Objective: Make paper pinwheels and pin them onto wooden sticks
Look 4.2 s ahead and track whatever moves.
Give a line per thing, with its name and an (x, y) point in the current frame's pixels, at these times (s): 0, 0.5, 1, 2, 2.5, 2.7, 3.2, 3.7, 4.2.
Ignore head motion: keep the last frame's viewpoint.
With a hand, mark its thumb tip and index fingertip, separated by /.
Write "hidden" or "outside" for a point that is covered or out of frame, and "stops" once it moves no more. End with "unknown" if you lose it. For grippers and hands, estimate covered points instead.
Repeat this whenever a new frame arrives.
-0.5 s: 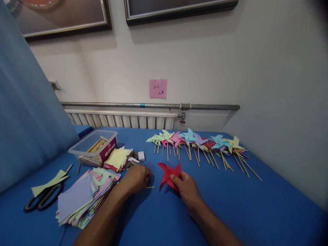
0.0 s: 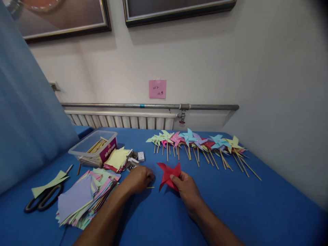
left hand: (148, 179)/(151, 184) (147, 182)/(151, 186) (151, 182)/(152, 185) (157, 172)/(156, 175) (166, 176)/(168, 179) (166, 176)/(169, 180) (166, 174)/(167, 181) stops

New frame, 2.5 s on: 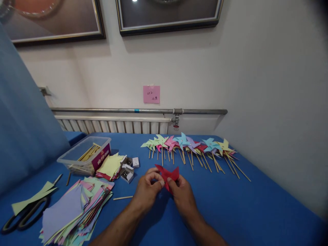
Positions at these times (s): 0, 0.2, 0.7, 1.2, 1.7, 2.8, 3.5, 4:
left hand: (161, 182)/(162, 185) (161, 182)/(164, 186) (160, 180)/(162, 187) (161, 181)/(161, 187) (162, 181)/(161, 186) (162, 178)/(158, 179) (164, 179)/(159, 183) (164, 180)/(159, 185)
right hand: (166, 176)/(164, 176) (165, 178)/(163, 177) (164, 178)/(162, 178) (165, 178)/(161, 178) (163, 179)/(160, 177) (162, 178)/(162, 179) (160, 179)/(160, 176) (160, 180)/(159, 178)

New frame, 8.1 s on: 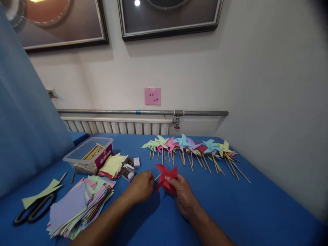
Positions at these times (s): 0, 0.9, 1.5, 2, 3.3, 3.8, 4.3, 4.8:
red paper pinwheel: (167, 178) (166, 178) (166, 178) (166, 178) (167, 179) (166, 179) (161, 173) (155, 166)
wooden stick: (156, 178) (157, 185) (157, 185) (157, 186) (159, 187) (159, 187) (155, 186) (148, 187)
small metal thumbtack: (166, 178) (165, 179) (165, 179) (165, 179) (166, 179) (165, 179) (160, 172) (154, 165)
left hand: (149, 181)/(152, 184) (157, 185)/(156, 189) (156, 186)/(156, 188) (156, 186)/(157, 189) (159, 188)/(159, 190) (160, 187)/(159, 190) (158, 181)/(154, 182) (153, 178)/(152, 177)
right hand: (164, 175)/(165, 177) (163, 176)/(164, 175) (163, 177)/(164, 176) (163, 177)/(164, 176) (165, 177)/(165, 176) (164, 177)/(166, 176) (170, 169)/(168, 174) (159, 178)/(161, 184)

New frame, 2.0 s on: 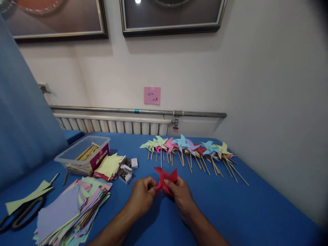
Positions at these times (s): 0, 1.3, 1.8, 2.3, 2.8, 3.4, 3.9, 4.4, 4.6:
red paper pinwheel: (166, 180) (166, 181) (165, 180) (160, 174) (155, 167) (156, 167) (160, 163) (158, 167) (158, 167)
wooden stick: (156, 188) (158, 189) (158, 189) (154, 189) (147, 190) (151, 190) (157, 186) (156, 188) (156, 188)
small metal thumbtack: (165, 180) (165, 181) (165, 180) (159, 174) (154, 166) (155, 166) (160, 163) (156, 166) (156, 167)
left hand: (154, 188)/(156, 191) (157, 190)/(158, 192) (159, 189)/(158, 192) (158, 183)/(153, 184) (153, 179)/(151, 179) (155, 181)/(152, 181) (154, 185)/(153, 191) (154, 189)/(158, 194) (154, 188)/(158, 193)
right hand: (163, 178)/(163, 177) (164, 179)/(164, 177) (164, 178)/(165, 177) (170, 170)/(167, 175) (159, 179)/(160, 186) (148, 196)/(149, 203) (155, 191)/(154, 197) (157, 189)/(153, 193) (157, 189)/(154, 192)

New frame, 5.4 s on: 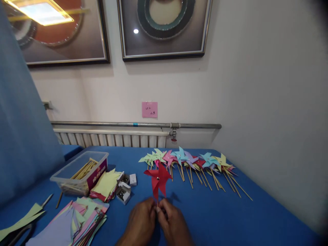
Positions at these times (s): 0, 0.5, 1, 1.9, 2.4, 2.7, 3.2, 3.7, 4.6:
red paper pinwheel: (158, 178) (156, 179) (158, 181) (168, 195) (168, 196) (167, 197) (167, 197) (167, 201) (163, 208)
wooden stick: (157, 204) (153, 207) (153, 207) (153, 221) (159, 210) (158, 211) (159, 210) (149, 223) (149, 223)
small metal thumbtack: (158, 178) (156, 179) (157, 179) (167, 194) (166, 196) (166, 196) (166, 197) (165, 199) (159, 207)
left hand: (155, 207)/(158, 213) (155, 193)/(153, 198) (158, 197)/(154, 199) (157, 211)/(156, 212) (156, 208)/(154, 212) (155, 209)/(155, 212) (153, 208)/(155, 214) (150, 201)/(153, 208) (153, 208)/(156, 213)
right hand: (157, 208)/(156, 216) (150, 214)/(153, 221) (152, 210)/(155, 217) (167, 192)/(168, 193) (166, 193)/(168, 196) (166, 193)/(167, 195) (166, 194)/(167, 193) (164, 197)/(164, 194) (158, 204)/(160, 202)

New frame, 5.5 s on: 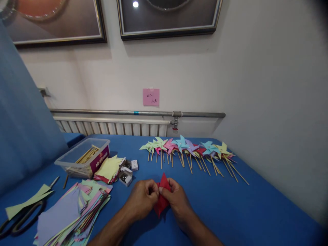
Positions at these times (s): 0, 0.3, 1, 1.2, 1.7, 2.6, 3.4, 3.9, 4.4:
red paper pinwheel: (162, 190) (162, 190) (162, 188) (161, 189) (160, 189) (156, 184) (157, 183) (158, 185) (160, 186)
left hand: (156, 195)/(156, 197) (149, 191)/(148, 191) (156, 175)/(155, 182) (161, 183)/(155, 185) (159, 186)/(158, 187) (156, 180)/(154, 182) (157, 180)/(155, 181) (161, 182)/(156, 184) (161, 183)/(157, 185)

